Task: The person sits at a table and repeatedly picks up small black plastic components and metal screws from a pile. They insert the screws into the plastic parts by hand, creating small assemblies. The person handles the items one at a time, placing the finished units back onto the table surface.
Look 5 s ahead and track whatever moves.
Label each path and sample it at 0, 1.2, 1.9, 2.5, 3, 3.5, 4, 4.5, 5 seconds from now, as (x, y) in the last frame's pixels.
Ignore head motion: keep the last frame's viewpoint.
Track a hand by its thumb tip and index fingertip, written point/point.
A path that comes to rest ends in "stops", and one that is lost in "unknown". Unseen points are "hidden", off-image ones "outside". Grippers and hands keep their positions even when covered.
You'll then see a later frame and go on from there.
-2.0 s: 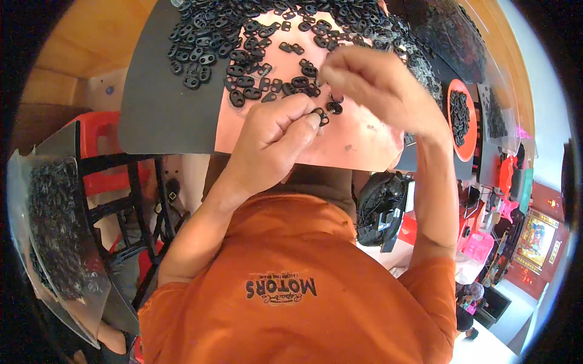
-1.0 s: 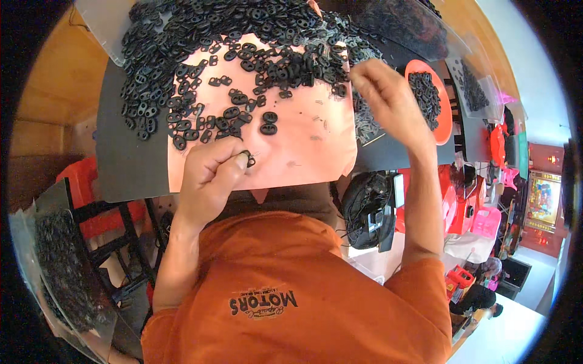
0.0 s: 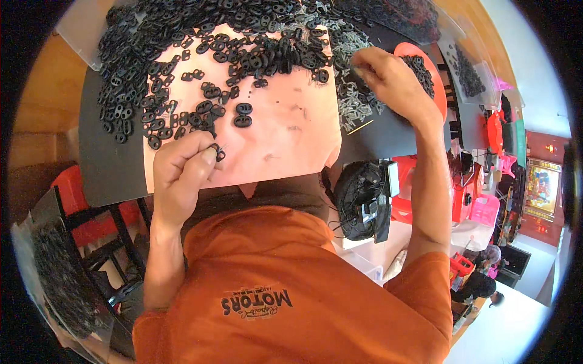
black plastic two-hole insert: (217, 153) (225, 144) (224, 151) (225, 149) (218, 150) (225, 142) (216, 144) stops
black oval plastic housing: hidden hidden (292, 71) (265, 80) (263, 78) (206, 122) (237, 115) (237, 125) (227, 134)
left hand: (209, 153)/(216, 160) (218, 148)/(224, 156) (215, 155)/(210, 168) (217, 152)/(214, 166) (210, 153)/(216, 159) (213, 148)/(226, 151) (209, 143)/(215, 163) (211, 147)/(220, 158) (210, 147)/(217, 163)
right hand: (365, 68)/(360, 63) (299, 52)/(296, 41) (306, 80)/(301, 68) (278, 83)/(271, 68) (271, 82)/(265, 67) (210, 121)/(209, 113) (239, 102)/(243, 128) (241, 111)/(243, 136) (229, 124)/(230, 144)

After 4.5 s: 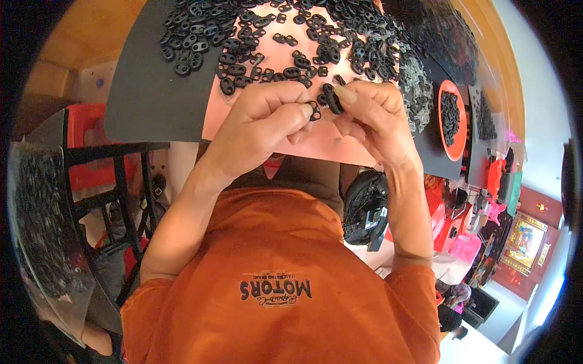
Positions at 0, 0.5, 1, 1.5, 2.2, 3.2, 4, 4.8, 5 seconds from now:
black plastic two-hole insert: (312, 111) (311, 112) (309, 112) (297, 110) (302, 109) (305, 105) (312, 114) (311, 116) (305, 109)
black oval plastic housing: (333, 100) (320, 105) (313, 101) (312, 103) (311, 107) (308, 107) (334, 109) (317, 114) (311, 107)
left hand: (306, 111)/(306, 125) (303, 110)/(300, 128) (303, 110)/(300, 130) (287, 103)/(294, 115) (292, 105)/(299, 121) (293, 102)/(301, 121) (306, 114)/(301, 130) (308, 116)/(309, 126) (299, 108)/(304, 121)
right hand: (343, 90)/(334, 112) (327, 96)/(318, 115) (320, 94)/(314, 111) (302, 99)/(292, 95) (321, 101)/(309, 101) (312, 108)/(309, 114) (340, 96)/(333, 119) (322, 108)/(326, 119) (316, 107)/(329, 111)

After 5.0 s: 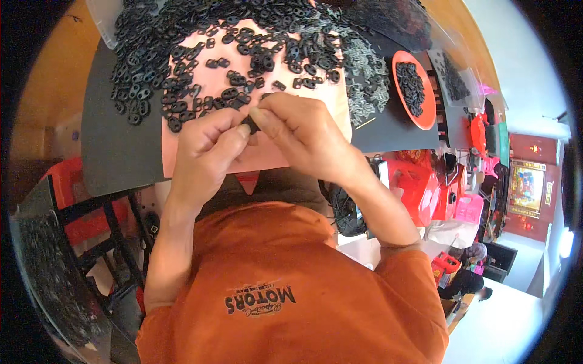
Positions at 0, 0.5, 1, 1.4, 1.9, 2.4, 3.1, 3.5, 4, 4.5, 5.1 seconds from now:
black plastic two-hole insert: (248, 126) (245, 125) (260, 127) (254, 126) hidden hidden hidden hidden hidden hidden hidden
black oval plastic housing: (252, 123) (252, 124) (264, 126) (258, 125) (248, 140) (245, 141) hidden hidden hidden hidden hidden
left hand: (241, 127)/(251, 137) (234, 123)/(243, 134) (245, 121)/(252, 136) (242, 120)/(252, 137) (234, 134)/(234, 150) (236, 132)/(239, 149) (254, 133)/(251, 149) (259, 133)/(251, 152) (267, 139)/(257, 156) (270, 139)/(248, 158) (262, 139)/(254, 154)
right hand: (255, 122)/(271, 121) (252, 144)/(252, 104) (264, 158)/(270, 110) (252, 145)/(262, 115) (243, 162)/(267, 136) (247, 153)/(269, 136) (447, 88)/(439, 96) (391, 71)/(386, 63) (295, 69)/(293, 56) (249, 68)/(241, 57) (225, 59)/(228, 54)

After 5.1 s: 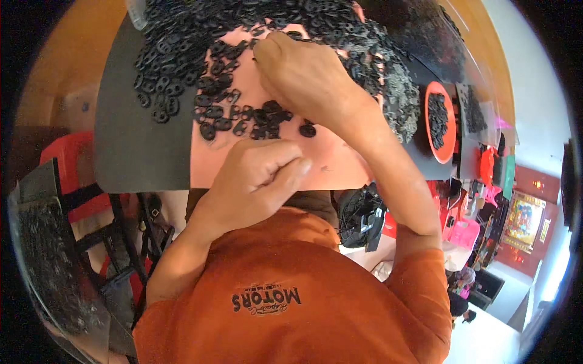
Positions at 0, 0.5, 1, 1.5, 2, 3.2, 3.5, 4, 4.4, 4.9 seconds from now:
black plastic two-hole insert: hidden hidden hidden hidden (300, 196) (298, 159) (302, 166) (318, 156) (305, 152) (300, 156)
left hand: (302, 163)/(289, 174) (275, 127)/(287, 124) (282, 171)/(308, 162) (290, 192)/(295, 197) (297, 208)/(291, 210) (299, 158)/(296, 172) (301, 171)/(295, 172) (316, 167)/(306, 169) (301, 158)/(300, 166) (299, 160)/(299, 170)
right hand: (270, 65)/(275, 60) (297, 157)/(295, 131) (299, 189)/(303, 166) (291, 191)/(308, 182) (306, 202)/(316, 195) (364, 99)/(362, 88) (368, 112)/(364, 100) (361, 127)/(357, 120) (367, 131)/(367, 120) (367, 123)/(364, 113)

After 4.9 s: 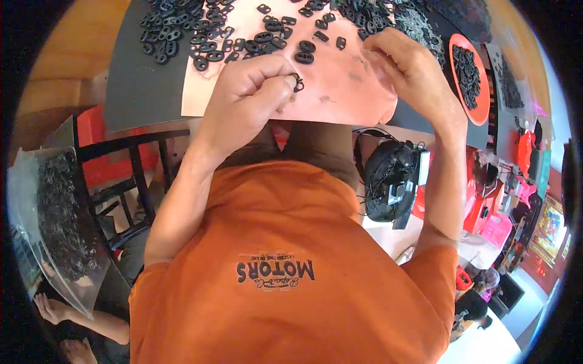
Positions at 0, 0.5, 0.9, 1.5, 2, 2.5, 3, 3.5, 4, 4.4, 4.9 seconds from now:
black plastic two-hole insert: (296, 83) (295, 77) (296, 77) (299, 71) (300, 59) (298, 59) (290, 70) (288, 74) (287, 78) (286, 81) (291, 87)
left hand: (288, 81)/(291, 95) (287, 72)/(291, 89) (289, 71)/(288, 90) (293, 67)/(297, 80) (297, 59)/(301, 74) (294, 60)/(304, 70) (285, 63)/(298, 72) (276, 75)/(285, 86) (275, 75)/(288, 82) (278, 79)/(285, 88) (283, 84)/(278, 99)
right hand: (376, 55)/(373, 45) (370, 56)/(378, 49) (371, 57)/(372, 53) (358, 36)/(361, 34) (316, 40)/(313, 50) (306, 47)/(308, 55) (298, 57)/(312, 68) (275, 92)/(298, 80) (281, 87)/(290, 78) outside (356, 15)/(352, 7)

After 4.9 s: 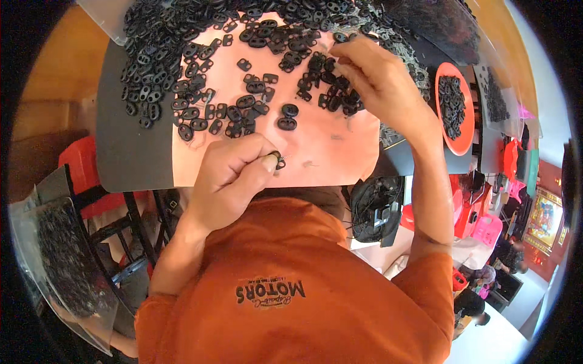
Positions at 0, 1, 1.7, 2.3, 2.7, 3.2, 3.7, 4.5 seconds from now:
black plastic two-hole insert: (277, 161) (276, 160) (274, 153) (278, 158) (265, 152) (267, 157) (272, 156) (275, 153)
black oval plastic housing: hidden (326, 80) (305, 125) (286, 145) (278, 142) (294, 140) (293, 146) (294, 141)
small metal spring: hidden hidden (282, 148) (285, 152) (270, 146) (276, 153) (281, 153) hidden
left hand: (270, 160)/(265, 172) (267, 160)/(262, 173) (268, 152)/(273, 170) (269, 156)/(271, 172) (252, 151)/(264, 165) (259, 155)/(258, 173) (269, 154)/(272, 173) (269, 154)/(272, 172)
right hand: (342, 68)/(338, 58) (330, 81)/(338, 73) (300, 108)/(306, 127) (278, 132)/(287, 143) (282, 154)/(273, 133) (290, 124)/(296, 144) (288, 131)/(297, 148) (288, 130)/(299, 141)

